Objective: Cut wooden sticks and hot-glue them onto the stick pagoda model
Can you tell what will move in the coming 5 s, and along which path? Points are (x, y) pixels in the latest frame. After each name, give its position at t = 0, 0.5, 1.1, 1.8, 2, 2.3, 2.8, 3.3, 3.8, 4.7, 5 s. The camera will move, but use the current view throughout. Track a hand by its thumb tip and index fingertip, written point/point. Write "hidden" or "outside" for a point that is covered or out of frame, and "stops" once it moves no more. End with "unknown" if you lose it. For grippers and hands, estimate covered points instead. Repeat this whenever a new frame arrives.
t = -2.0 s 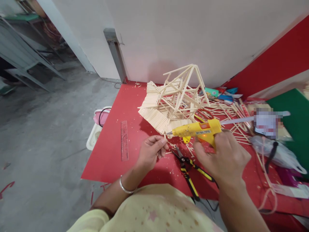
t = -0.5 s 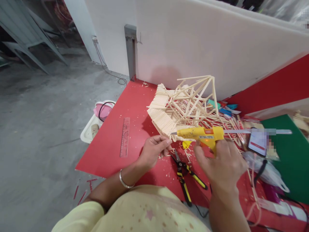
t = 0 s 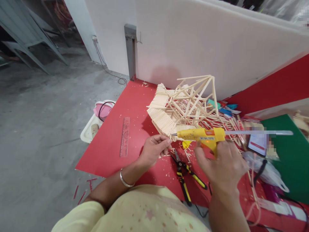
yellow hot glue gun: (205, 135) (205, 138) (207, 142) (207, 143) (204, 142) (206, 143) (207, 143) (211, 143) (210, 143) (207, 144) (208, 144)
left hand: (171, 140)/(169, 143) (171, 143)/(170, 146) (171, 145)/(171, 148) (167, 147)/(169, 147) (168, 147)/(169, 146) (167, 147)/(168, 146) (171, 145)/(170, 148) stops
right hand: (200, 144)/(212, 145) (200, 148)/(212, 149) (203, 152)/(214, 152) (204, 151)/(214, 154) (203, 151)/(213, 153) (205, 151)/(215, 153) (203, 151)/(214, 156) (203, 151)/(213, 158) stops

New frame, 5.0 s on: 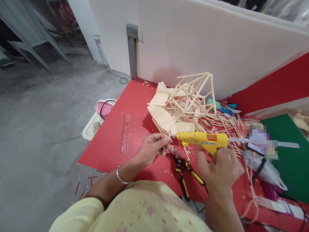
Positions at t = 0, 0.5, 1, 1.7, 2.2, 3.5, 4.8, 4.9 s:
yellow hot glue gun: (206, 140) (205, 137) (200, 133) (203, 134) (204, 135) (203, 136) stops
right hand: (202, 147)/(210, 154) (201, 144)/(209, 151) (199, 142)/(206, 146) (201, 143)/(208, 147) (203, 143)/(209, 148) (202, 144)/(210, 149) stops

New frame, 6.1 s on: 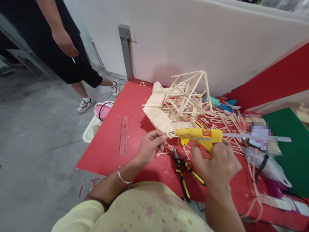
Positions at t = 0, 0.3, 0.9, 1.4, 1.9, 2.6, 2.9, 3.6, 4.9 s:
yellow hot glue gun: (202, 135) (199, 133) (198, 132) (197, 132) (199, 133) (199, 133) (222, 157) hidden (219, 162)
short wooden stick piece: (167, 134) (167, 134) (167, 134) (167, 134) (166, 135) (165, 136) (162, 142) (168, 151) (174, 154)
left hand: (167, 136)/(164, 139) (167, 136)/(164, 139) (167, 136)/(165, 139) (167, 136)/(165, 139) (165, 137)/(164, 140) (165, 138)/(164, 140) (163, 143)/(161, 145) (169, 152)/(165, 155) (177, 156)/(173, 158)
right hand: (196, 142)/(207, 148) (193, 142)/(205, 144) (192, 141)/(204, 143) (193, 141)/(204, 139) (195, 141)/(205, 142) (192, 141)/(206, 142) (221, 168)/(226, 167) unknown

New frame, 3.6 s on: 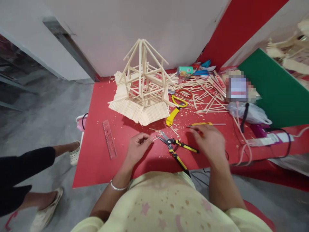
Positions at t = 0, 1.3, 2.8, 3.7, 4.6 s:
left hand: (153, 138)/(151, 142) (160, 139)/(159, 142) (150, 135)/(151, 140) (149, 133)/(151, 137) (153, 137)/(153, 142)

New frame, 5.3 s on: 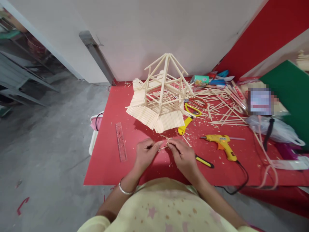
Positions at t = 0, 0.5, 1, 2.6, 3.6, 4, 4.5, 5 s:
short wooden stick piece: (164, 143) (165, 146) (168, 144) (159, 139) (154, 152) (154, 153) (154, 154) (155, 157)
yellow-handled scissors: (190, 108) (190, 108) (190, 108) hidden (171, 166) (171, 167) (171, 167) (172, 170)
left hand: (162, 143)/(159, 150) (168, 147)/(166, 149) (167, 145)/(167, 148) (159, 140)/(158, 142) (155, 152)/(157, 154) (156, 152)/(158, 156) (155, 153)/(160, 156) (155, 156)/(157, 161)
right hand: (169, 145)/(164, 143) (169, 151)/(163, 144) (181, 155)/(181, 145) unknown

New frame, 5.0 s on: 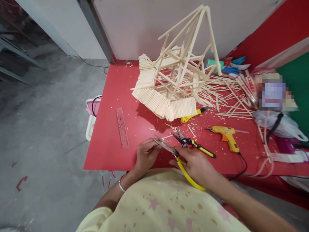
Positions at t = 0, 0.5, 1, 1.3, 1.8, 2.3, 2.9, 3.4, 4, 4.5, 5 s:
short wooden stick piece: (161, 146) (159, 146) (159, 145) (155, 145) (153, 136) (147, 135) (144, 134) (153, 137) (168, 122) (167, 120) (167, 119)
yellow-handled scissors: (179, 159) (178, 159) (180, 155) (178, 155) (166, 146) (153, 138) (162, 145) (165, 147) (169, 150) stops
left hand: (161, 145)/(163, 150) (161, 146)/(163, 151) (159, 145)/(162, 149) (157, 144)/(159, 145) (154, 138)/(155, 140) (149, 136)/(150, 136) (144, 132)/(142, 132) (152, 137)/(153, 135) (164, 128)/(165, 122) (165, 126)/(166, 120) (165, 125)/(165, 120)
right hand: (173, 160)/(173, 151) (172, 160)/(174, 151) (173, 157)/(178, 149) (172, 159)/(173, 145) (164, 144)/(158, 135) (155, 138)/(147, 129) (158, 143)/(158, 132) (168, 146)/(165, 136) (175, 125)/(174, 120) (173, 123)/(169, 118) (172, 122)/(171, 116)

